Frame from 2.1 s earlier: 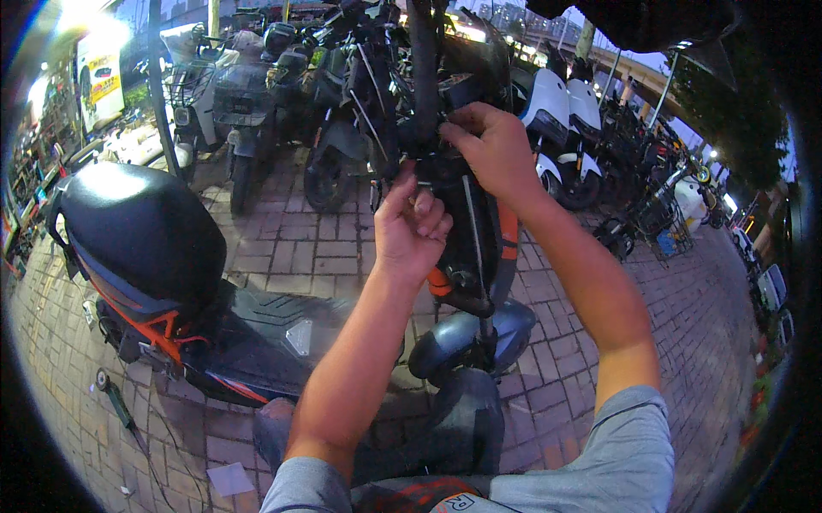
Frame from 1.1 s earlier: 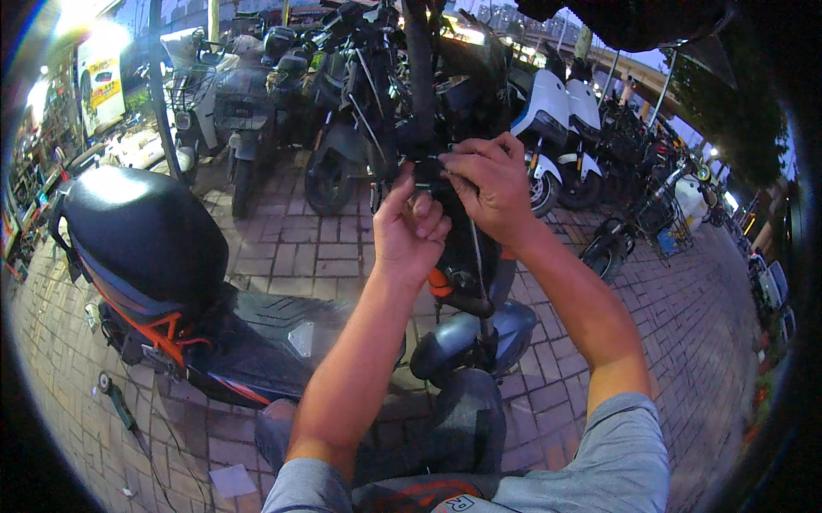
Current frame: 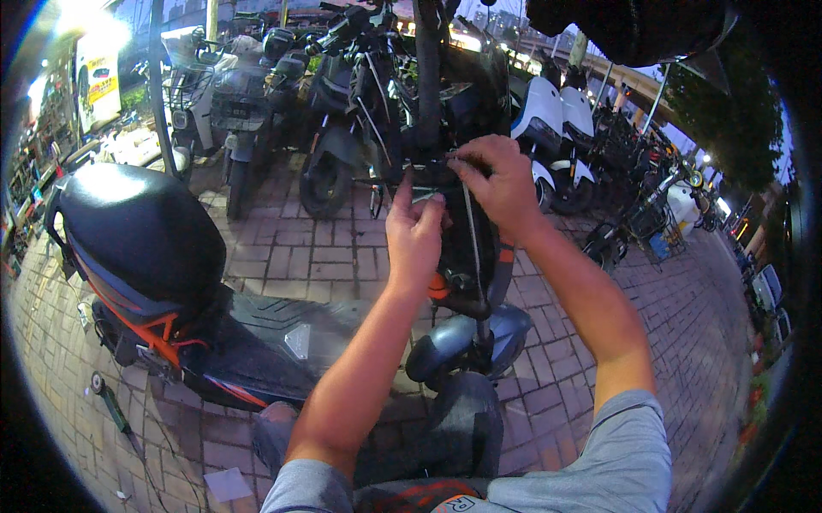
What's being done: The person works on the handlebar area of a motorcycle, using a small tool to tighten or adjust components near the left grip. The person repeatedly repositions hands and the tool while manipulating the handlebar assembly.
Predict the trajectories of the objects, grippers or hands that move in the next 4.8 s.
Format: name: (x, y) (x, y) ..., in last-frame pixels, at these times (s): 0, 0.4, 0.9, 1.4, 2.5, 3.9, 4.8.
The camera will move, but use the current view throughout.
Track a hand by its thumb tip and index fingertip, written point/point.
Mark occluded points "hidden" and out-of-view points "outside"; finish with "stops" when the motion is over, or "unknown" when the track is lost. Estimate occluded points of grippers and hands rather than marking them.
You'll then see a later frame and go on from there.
small L-shaped hex key: (446, 158) (440, 139) (449, 156) (441, 164) (445, 156) (442, 135) (438, 163)
left hand: (439, 197)/(414, 170) (433, 194)/(415, 165) (425, 195)/(417, 163) (418, 195)/(415, 163) (408, 187)/(412, 164) stops
right hand: (460, 166)/(462, 150) (445, 127)/(453, 122) (457, 165)/(461, 152) (448, 175)/(454, 166) (454, 166)/(460, 158) (444, 135)/(454, 125) (448, 176)/(448, 162)

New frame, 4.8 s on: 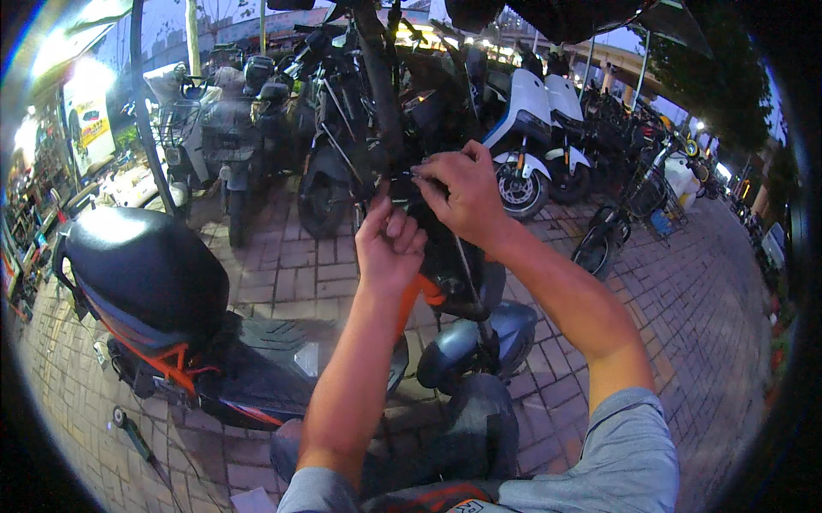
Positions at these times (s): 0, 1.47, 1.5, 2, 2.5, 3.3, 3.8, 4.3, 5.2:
left hand: (382, 200)/(387, 178) (379, 202)/(386, 179) (379, 202)/(386, 179) (378, 202)/(384, 178) (380, 199)/(386, 179) (387, 180)/(383, 195) (391, 183)/(385, 194) (394, 203)/(396, 201) (315, 174)/(327, 192)
right hand: (423, 185)/(421, 171) (417, 163)/(425, 151) (418, 166)/(427, 154) (425, 180)/(422, 169) (422, 184)/(424, 171) (425, 180)/(426, 171) (425, 186)/(426, 176) (438, 170)/(443, 157) (406, 164)/(368, 193)

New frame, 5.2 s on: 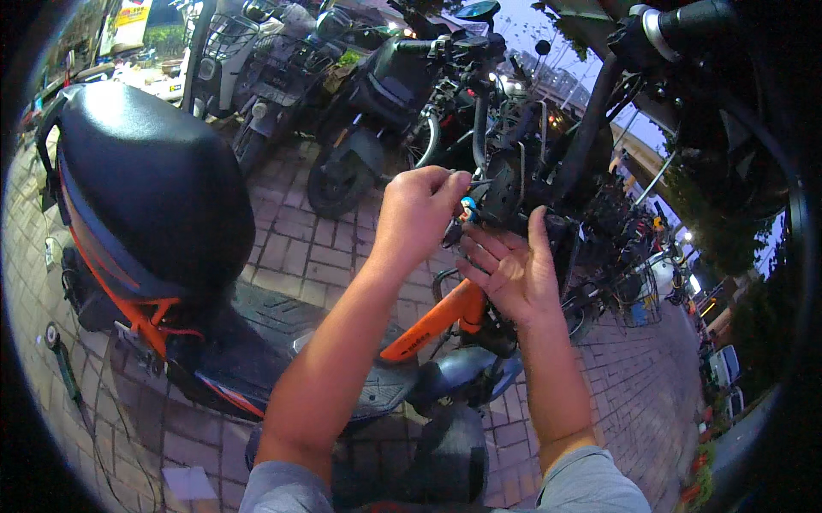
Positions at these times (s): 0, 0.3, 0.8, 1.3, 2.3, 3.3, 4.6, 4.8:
small silver wrench: hidden hidden hidden (449, 228) (449, 212) (508, 266) (494, 230) (491, 233)
left hand: (462, 177)/(455, 198) (485, 173)/(475, 189) (487, 177)/(479, 174) (474, 183)/(474, 169) (456, 171)/(451, 160) (472, 265)/(464, 267) (480, 198)/(484, 218) (477, 201)/(482, 221)
right hand: (543, 209)/(485, 215) (525, 209)/(489, 196) (523, 212)/(490, 198) (500, 211)/(476, 195) (482, 206)/(466, 198) (502, 281)/(508, 252) (538, 217)/(538, 212) (538, 226)/(537, 221)

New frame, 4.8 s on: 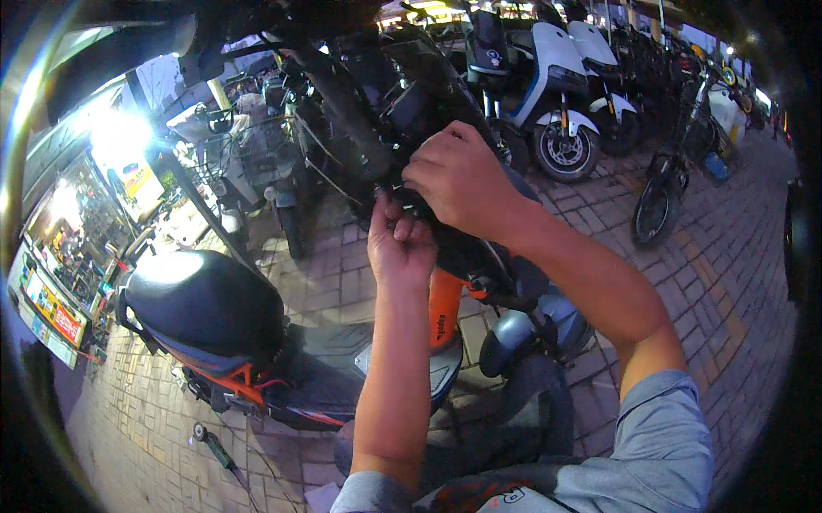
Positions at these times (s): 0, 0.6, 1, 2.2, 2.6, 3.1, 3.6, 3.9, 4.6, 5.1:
small L-shaped hex key: (399, 186) (410, 178) (416, 169) (412, 173) (408, 151) (413, 153) (411, 167) stops
small silver wrench: (406, 212) (417, 209) (422, 211) (371, 353) (382, 360) stops
left hand: (375, 194)/(383, 210) (395, 206)/(407, 189) (402, 211)/(414, 181) (379, 360)/(372, 348) (392, 368)/(384, 356) stops
right hand: (423, 184)/(420, 180) (429, 179)/(424, 167) (438, 172)/(433, 162) (432, 182)/(427, 169) (414, 147)/(419, 138) (417, 143)/(428, 142) (428, 179)/(426, 166) (435, 194)/(427, 183) stops

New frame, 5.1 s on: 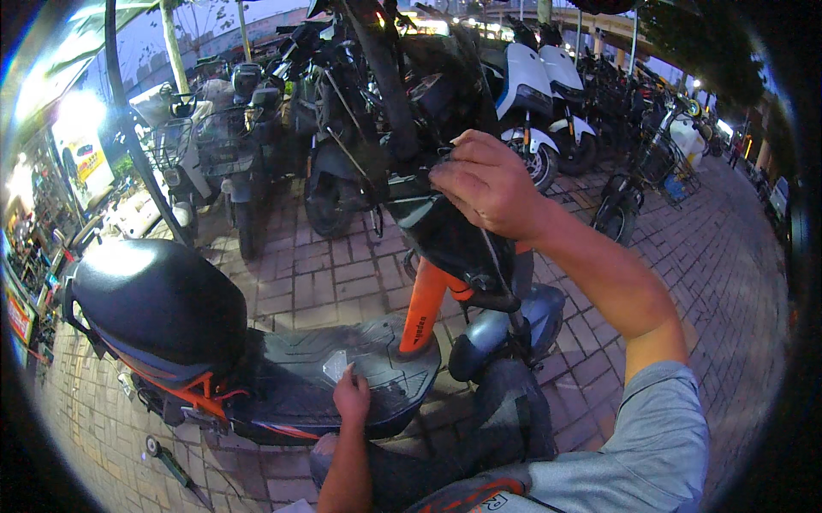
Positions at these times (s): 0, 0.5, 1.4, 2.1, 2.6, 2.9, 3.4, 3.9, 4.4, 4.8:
small L-shaped hex key: (439, 154) (437, 157) (425, 168) hidden hidden hidden hidden hidden (422, 171) (435, 171)
small silver wrench: (349, 368) (350, 368) (420, 209) hidden hidden hidden hidden (399, 211) (409, 201) (426, 211)
left hand: (360, 378)/(353, 365) (360, 378)/(353, 365) (406, 219)/(411, 202) (381, 191)/(392, 200) (392, 196)/(382, 180) (388, 149)/(382, 125) (386, 141)/(395, 119) (402, 221)/(391, 206) (379, 210)/(390, 182) (421, 211)/(412, 180)
right hand: (443, 189)/(439, 178) (449, 190)/(439, 179) (441, 180)/(436, 167) (429, 194)/(431, 183) (413, 154)/(405, 147) (417, 154)/(404, 146) (421, 148)/(418, 145) (416, 175)/(412, 165) (441, 185)/(435, 173) (460, 187)/(448, 175)

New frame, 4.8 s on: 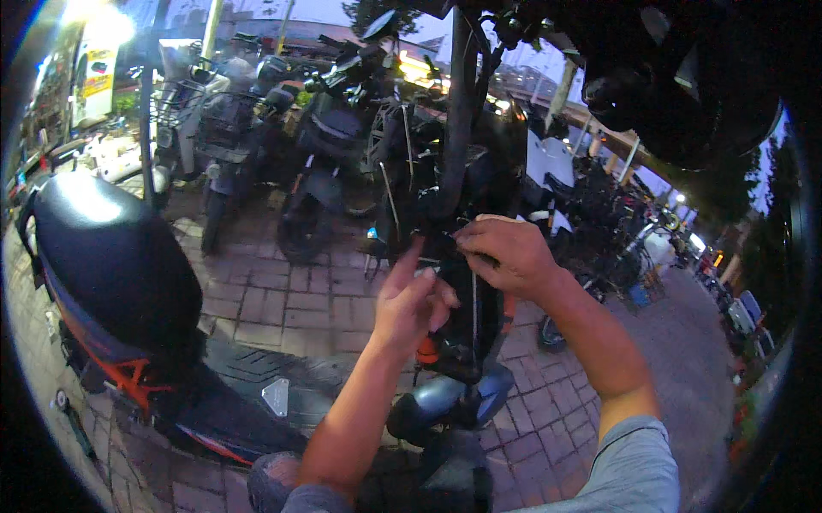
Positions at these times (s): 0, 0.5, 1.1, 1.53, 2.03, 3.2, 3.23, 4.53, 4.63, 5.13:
small L-shaped hex key: (451, 236) (455, 233) (456, 232) (456, 234) (459, 217) stops
right hand: (468, 258)/(463, 243) (474, 261)/(466, 245) (480, 273)/(466, 254) (475, 261)/(461, 241) (470, 220)/(467, 207) (471, 247)/(471, 233) (471, 248)/(469, 235) (468, 262)/(461, 246) (470, 256)/(465, 237) (470, 259)/(457, 249)

